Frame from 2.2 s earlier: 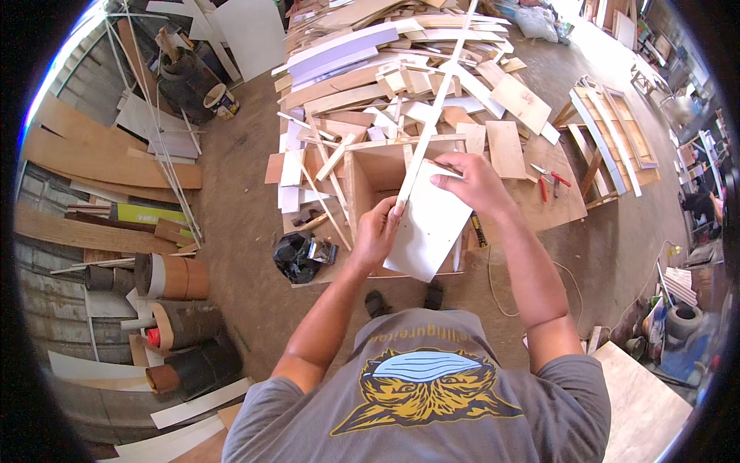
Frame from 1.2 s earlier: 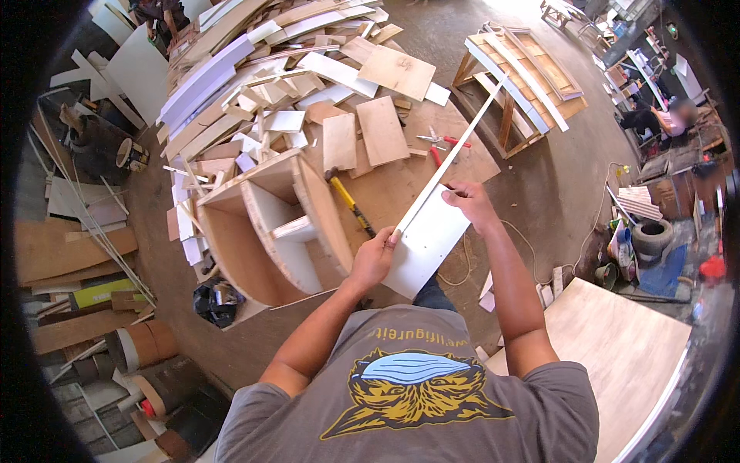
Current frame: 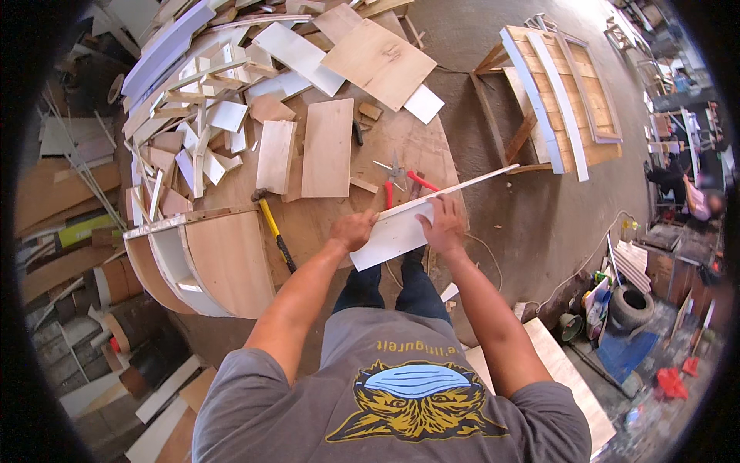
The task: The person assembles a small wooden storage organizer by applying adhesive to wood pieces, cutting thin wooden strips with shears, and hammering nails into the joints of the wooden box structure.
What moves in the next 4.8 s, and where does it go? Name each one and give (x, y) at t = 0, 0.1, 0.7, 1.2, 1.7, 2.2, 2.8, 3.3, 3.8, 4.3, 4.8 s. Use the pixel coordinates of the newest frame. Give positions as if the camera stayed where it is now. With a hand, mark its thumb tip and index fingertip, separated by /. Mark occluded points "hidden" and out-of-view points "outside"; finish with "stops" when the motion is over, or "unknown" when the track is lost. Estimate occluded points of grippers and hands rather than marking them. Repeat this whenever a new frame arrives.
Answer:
thin wooden strip: (416, 203) (415, 204) (395, 211) (394, 211) (402, 211) (402, 209) (394, 207) (400, 193) (420, 181) (411, 159) (411, 167)
left hand: (376, 216)/(370, 219) (376, 216)/(368, 220) (331, 205)/(344, 209) (344, 217)/(349, 222) (387, 207)/(381, 209) (385, 205)/(378, 219) (379, 197)/(369, 213) (402, 186)/(390, 193) (460, 167)/(441, 178) (453, 147)/(443, 128) (449, 149)/(439, 132)
right hand: (423, 213)/(435, 199) (415, 211)/(421, 195) (413, 213)/(414, 204) (415, 211)/(409, 203) (412, 213)/(407, 208) (438, 201)/(439, 192) (429, 206)/(429, 197) (442, 196)/(445, 192) (474, 184)/(472, 183) (455, 170)/(457, 169) (456, 160)/(457, 172)

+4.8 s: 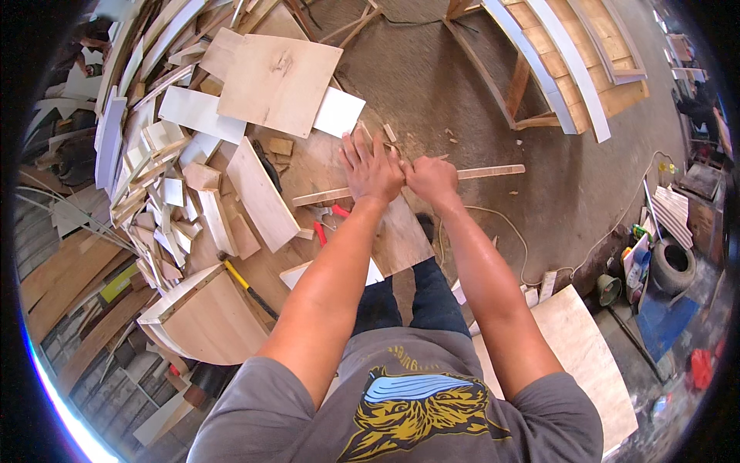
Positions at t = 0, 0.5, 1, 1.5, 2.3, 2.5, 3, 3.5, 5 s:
thin wooden strip: (349, 191) (348, 193) (348, 194) (348, 196) (349, 193) (349, 190) (314, 199) (313, 270) (260, 282)
thin wooden strip offcut: hidden hidden hidden hidden hidden hidden (482, 171) (454, 250) (195, 142)
left hand: (393, 153)/(375, 134) (396, 157)/(381, 137) (395, 157)/(382, 139) (397, 158)/(385, 140) (393, 151)/(385, 137) (391, 151)/(384, 144) (382, 183)/(365, 193) (362, 261)/(361, 264) (239, 263)/(252, 261)
right hand: (405, 164)/(413, 175) (406, 167)/(417, 179) (406, 168)/(414, 180) (408, 171)/(415, 181) (402, 173)/(411, 181) (407, 177)/(418, 176) (392, 206)/(403, 188) (370, 259)/(383, 253) (261, 183)/(257, 170)

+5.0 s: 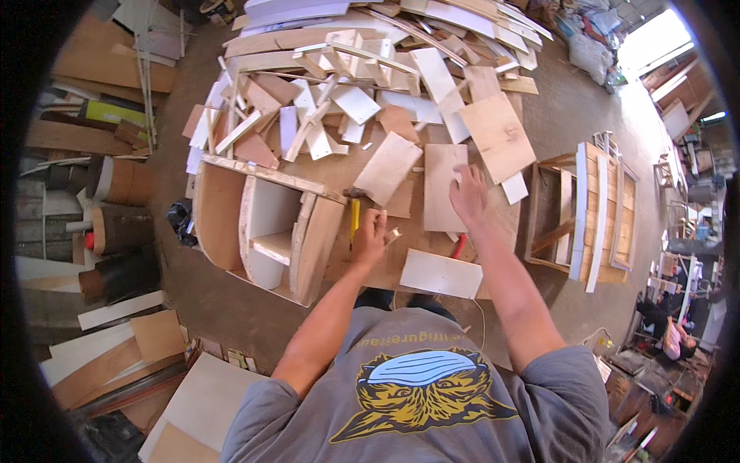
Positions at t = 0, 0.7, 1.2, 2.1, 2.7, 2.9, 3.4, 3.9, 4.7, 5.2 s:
thin wooden strip: (382, 242) (399, 258) (398, 290) (371, 319) (377, 319) (383, 315) (391, 323) (401, 301) (402, 310) (405, 311)
red-handled shears: (460, 241) (471, 226) (479, 211) (424, 319) (428, 329) (443, 316) (450, 333) (465, 311) (456, 327) (460, 326)
left hand: (384, 213)/(383, 220) (415, 224)/(414, 250) (391, 260)/(404, 263) (380, 304)/(387, 304) (389, 305)/(392, 307) (391, 300)/(398, 306) (409, 304)/(410, 303) (409, 291)/(412, 290) (414, 301)/(414, 299) (403, 297)/(412, 315)
right hand: (453, 180)/(458, 170) (456, 241)/(477, 226) (473, 225)/(480, 217) (430, 328)/(435, 299) (433, 332)/(441, 317) (441, 324)/(449, 308) (450, 333)/(461, 313) (455, 317)/(465, 299) (457, 323)/(468, 308) (463, 325)/(469, 304)

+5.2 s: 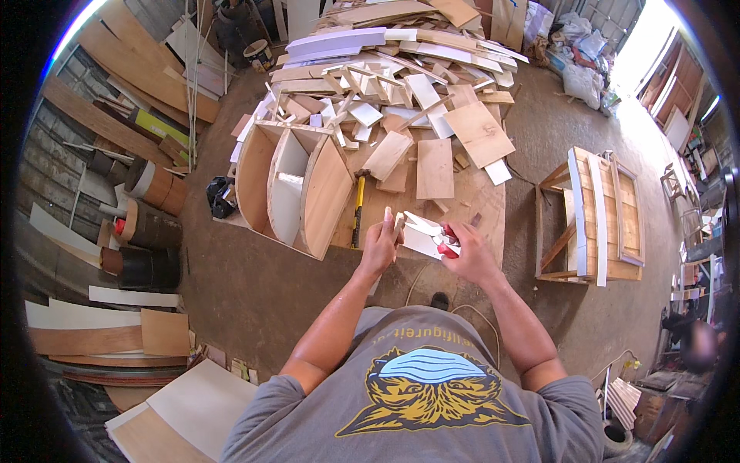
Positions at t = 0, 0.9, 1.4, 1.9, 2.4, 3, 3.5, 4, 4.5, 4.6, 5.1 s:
white-faced wooden panel: (431, 238) (431, 238) (431, 238) (431, 238) (431, 238) (431, 238) (431, 238) (431, 228) (410, 241) (396, 242) (195, 179)
thin wooden strip: (391, 231) (389, 232) (390, 234) (392, 231) (387, 236) (349, 251) (362, 227) (359, 218) (311, 229) (282, 230) (218, 225)
red-handled shears: (437, 234) (431, 235) (431, 237) (438, 232) (427, 241) (417, 237) (407, 209) (407, 195) stops
left hand: (387, 211)/(398, 242) (391, 211)/(394, 242) (395, 220)/(394, 250) (395, 222)/(403, 237) (392, 228)/(399, 238) (354, 228)/(365, 227) (364, 205)/(369, 208) (363, 200)/(364, 200) (315, 217)/(322, 212) (284, 216)/(292, 211) (217, 211)/(222, 205)
right hand: (446, 251)/(448, 228) (437, 251)/(442, 232) (442, 252)/(442, 231) (446, 249)/(449, 224) (439, 264)/(434, 234) (412, 254)/(431, 239) (407, 225)/(409, 207) (424, 247)/(440, 225) (421, 248)/(433, 234) (413, 242)/(426, 225) (249, 172)/(259, 150)

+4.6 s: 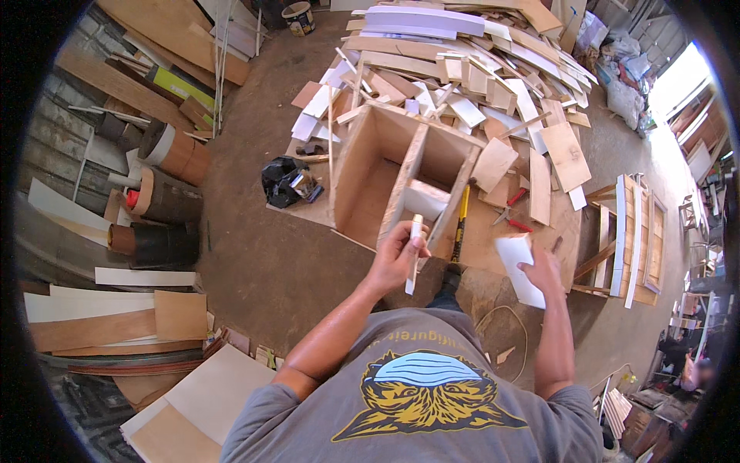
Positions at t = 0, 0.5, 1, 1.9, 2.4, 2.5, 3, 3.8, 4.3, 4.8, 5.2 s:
white-faced wooden panel: (521, 271) (350, 208) (330, 145) (328, 116) (317, 109) (320, 110) (322, 100) (336, 122) (349, 143) (354, 148) (349, 152)
thin wooden strip: (414, 252) (317, 238) (313, 177) (332, 136) (342, 135) (346, 137) (340, 139) (335, 157) (335, 161) (342, 163) (345, 167)
left hand: (420, 238)/(425, 230) (320, 221)/(323, 210) (315, 174)/(307, 159) (336, 149)/(336, 128) (343, 147)/(345, 128) (346, 150)/(348, 130) (343, 154)/(346, 132) (345, 167)/(341, 154) (350, 173)/(348, 155) (354, 178)/(358, 159) (355, 179)/(360, 160)
right hand: (519, 265)/(531, 249) (423, 193)/(436, 163) (379, 160)/(387, 139) (381, 160)/(389, 145) (384, 157)/(397, 142) (387, 159)/(399, 144) (383, 147)/(394, 131) (376, 165)/(386, 152) (380, 176)/(389, 163) (381, 176)/(390, 165) (383, 178)/(393, 168)

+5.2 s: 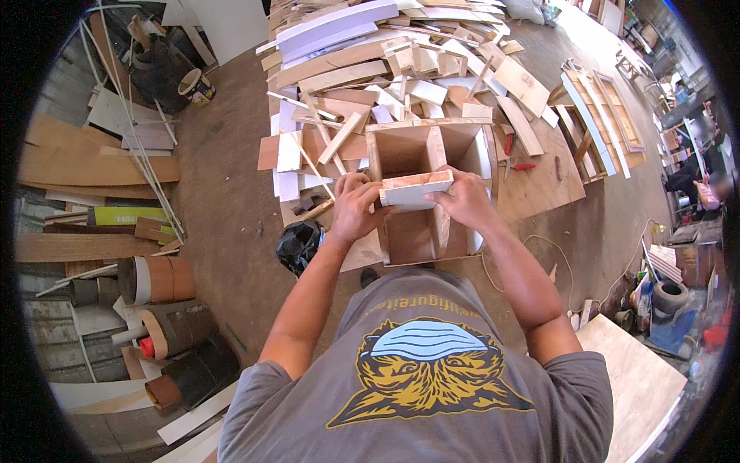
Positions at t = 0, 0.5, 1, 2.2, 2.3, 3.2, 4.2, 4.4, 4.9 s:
white-faced wooden panel: (414, 191) (415, 191) (385, 199) (413, 183) (413, 181) (409, 181) (417, 181) stops
thin wooden strip: (375, 204) (374, 201) (346, 204) (376, 193) (376, 190) hidden (382, 187) stops
yellow-handled hammer: hidden hidden (475, 180) (417, 257) (411, 252) (403, 243) (488, 214) (480, 211) (475, 216)
left hand: (389, 210)/(387, 190) (392, 209)/(386, 195) (375, 211)/(369, 200) (397, 205)/(393, 190) (398, 204)/(394, 190) (393, 202)/(396, 180) (400, 200)/(397, 189) stops
right hand: (427, 196)/(429, 181) (437, 199)/(450, 180) (478, 197)/(485, 193) (422, 296)/(429, 289) (412, 288)/(420, 282) (402, 279)/(407, 277) (487, 278)/(507, 252) stops

